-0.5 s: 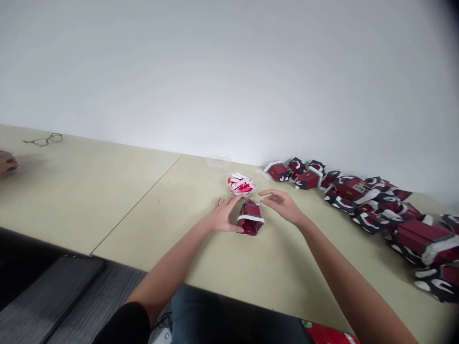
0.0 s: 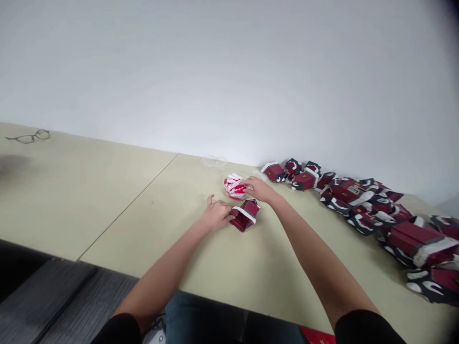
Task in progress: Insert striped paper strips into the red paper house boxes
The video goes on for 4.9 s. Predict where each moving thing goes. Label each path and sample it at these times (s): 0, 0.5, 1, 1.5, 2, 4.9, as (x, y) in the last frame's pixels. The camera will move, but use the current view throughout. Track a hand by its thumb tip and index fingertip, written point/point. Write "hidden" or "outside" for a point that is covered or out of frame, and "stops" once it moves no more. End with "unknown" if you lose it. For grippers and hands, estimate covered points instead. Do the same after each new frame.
red and white striped paper strip: hidden (241, 188) (253, 207) (253, 204) (254, 206) hidden
red paper house box: (436, 284) (436, 284) (436, 284) (436, 284) (436, 284) (430, 276)
left hand: (234, 215)/(230, 215) (236, 211)/(236, 212) (243, 209)/(241, 203) (256, 206)/(253, 206) (253, 205)/(251, 203) (250, 214)/(253, 206)
right hand: (246, 189)/(240, 186) (246, 188)/(243, 189) (260, 209)/(255, 213) (254, 211)/(254, 209) (258, 208)/(253, 206) (400, 278)/(439, 261)

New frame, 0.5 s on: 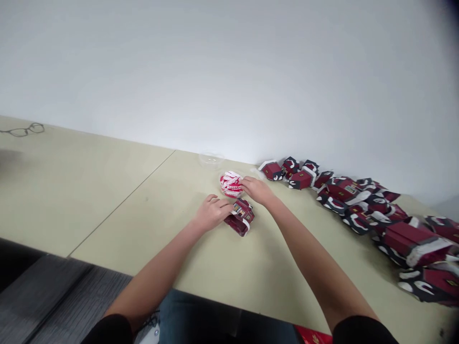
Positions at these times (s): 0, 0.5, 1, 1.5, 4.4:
red and white striped paper strip: (236, 186) (247, 205) (247, 202) (249, 204) hidden
red paper house box: (432, 285) (432, 285) (432, 285) (432, 285) (418, 275)
left hand: (230, 210)/(230, 210) (237, 208)/(235, 202) (250, 205)/(247, 205) (247, 203)/(246, 202) (244, 213)/(247, 205)
right hand: (241, 186)/(238, 187) (254, 207)/(249, 212) (248, 209)/(248, 207) (252, 207)/(248, 204) (389, 276)/(427, 260)

